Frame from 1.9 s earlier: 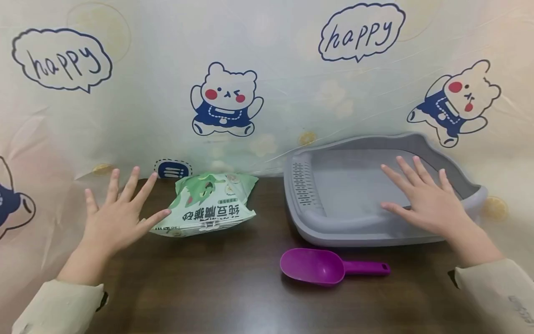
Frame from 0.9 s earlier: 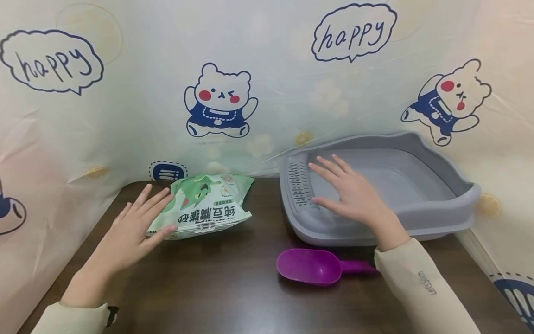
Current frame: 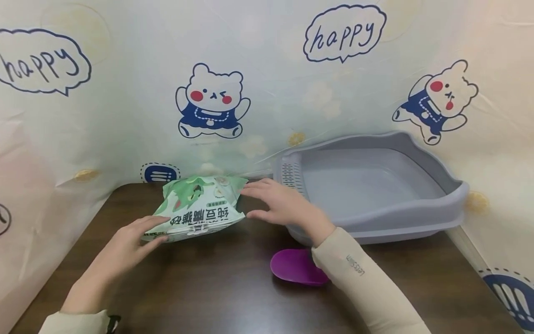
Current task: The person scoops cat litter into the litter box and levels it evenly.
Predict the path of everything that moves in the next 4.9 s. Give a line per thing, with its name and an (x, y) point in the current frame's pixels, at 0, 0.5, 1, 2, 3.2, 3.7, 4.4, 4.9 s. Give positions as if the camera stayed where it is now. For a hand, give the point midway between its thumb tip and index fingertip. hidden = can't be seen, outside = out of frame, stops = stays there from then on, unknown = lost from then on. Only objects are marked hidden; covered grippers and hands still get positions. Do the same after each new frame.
piano-key sealing clip: (189, 229) (189, 229) (192, 229) (192, 225) (193, 226) (198, 225) (207, 223) (215, 221)
right hand: (235, 205) (209, 222) (195, 233) (191, 229) (195, 227) (203, 225) (219, 220) (227, 219)

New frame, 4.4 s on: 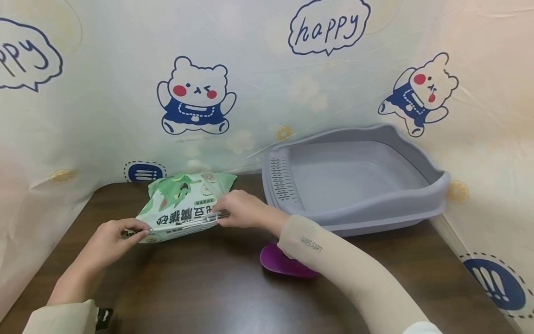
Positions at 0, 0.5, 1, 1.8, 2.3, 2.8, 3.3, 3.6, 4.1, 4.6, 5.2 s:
piano-key sealing clip: (194, 222) (203, 220) (213, 218) (236, 212) (260, 205) (289, 199) (317, 197) (333, 200) (353, 213) (373, 229) (384, 245)
right hand: (206, 218) (215, 217) (225, 216) (244, 210) (259, 204) (289, 200) (318, 199) (334, 201) (355, 210) (376, 227) (387, 241)

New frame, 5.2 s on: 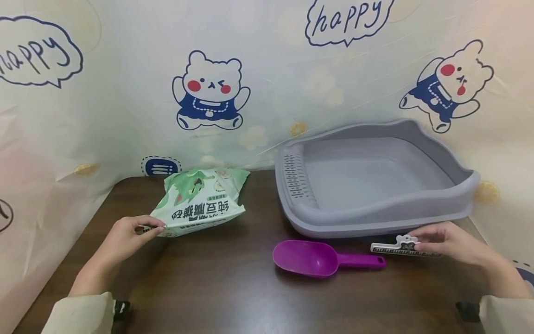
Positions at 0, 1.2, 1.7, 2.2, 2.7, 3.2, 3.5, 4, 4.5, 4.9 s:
left hand: (155, 230) (154, 231) (154, 232) (154, 232) (155, 232) (155, 230) (161, 226) (170, 219) stops
right hand: (407, 244) (410, 242) (407, 242) (390, 238) (361, 228) (323, 209) (297, 203) (259, 197) (228, 204) (222, 208)

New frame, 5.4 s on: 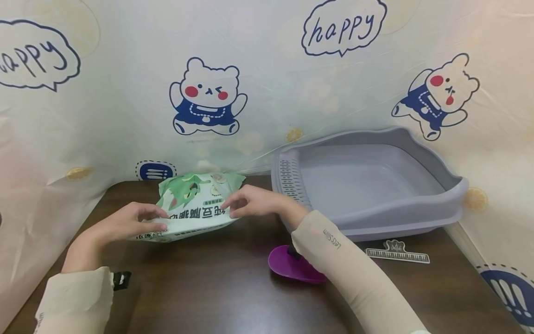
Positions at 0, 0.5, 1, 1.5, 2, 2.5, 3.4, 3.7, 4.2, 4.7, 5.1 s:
left hand: (159, 224) (155, 233) (153, 236) (154, 246) (152, 229) (150, 234) (169, 221) (177, 222) stops
right hand: (218, 214) (218, 221) (220, 227) (218, 229) (203, 224) (209, 225) (233, 192) (233, 197) (231, 200) (229, 204) (219, 204)

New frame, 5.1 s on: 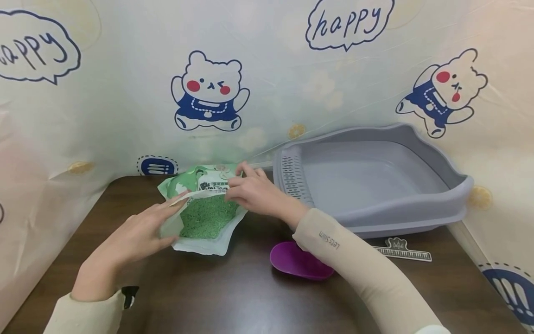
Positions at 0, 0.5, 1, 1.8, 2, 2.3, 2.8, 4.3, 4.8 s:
purple plastic scoop: (305, 263) (305, 263) (305, 263) (305, 263) (305, 263) (305, 263) (305, 263) (314, 272) (307, 255)
right hand: (220, 200) (224, 189) (227, 195) (233, 197) (232, 198) (237, 201) (291, 217) (340, 269) (334, 264)

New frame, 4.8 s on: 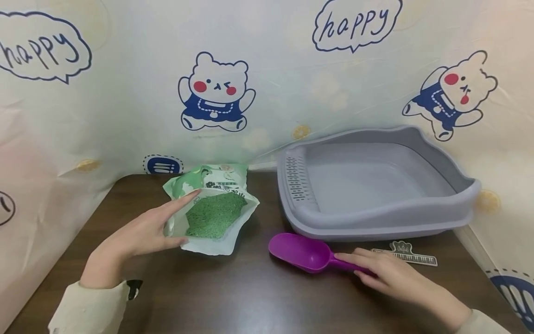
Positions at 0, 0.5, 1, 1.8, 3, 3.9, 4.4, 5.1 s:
purple plastic scoop: (312, 256) (309, 256) (303, 256) (286, 247) (242, 224) (237, 225) (234, 229) (226, 228)
right hand: (338, 265) (329, 264) (323, 266) (308, 258) (259, 233) (248, 229) (243, 233) (231, 231)

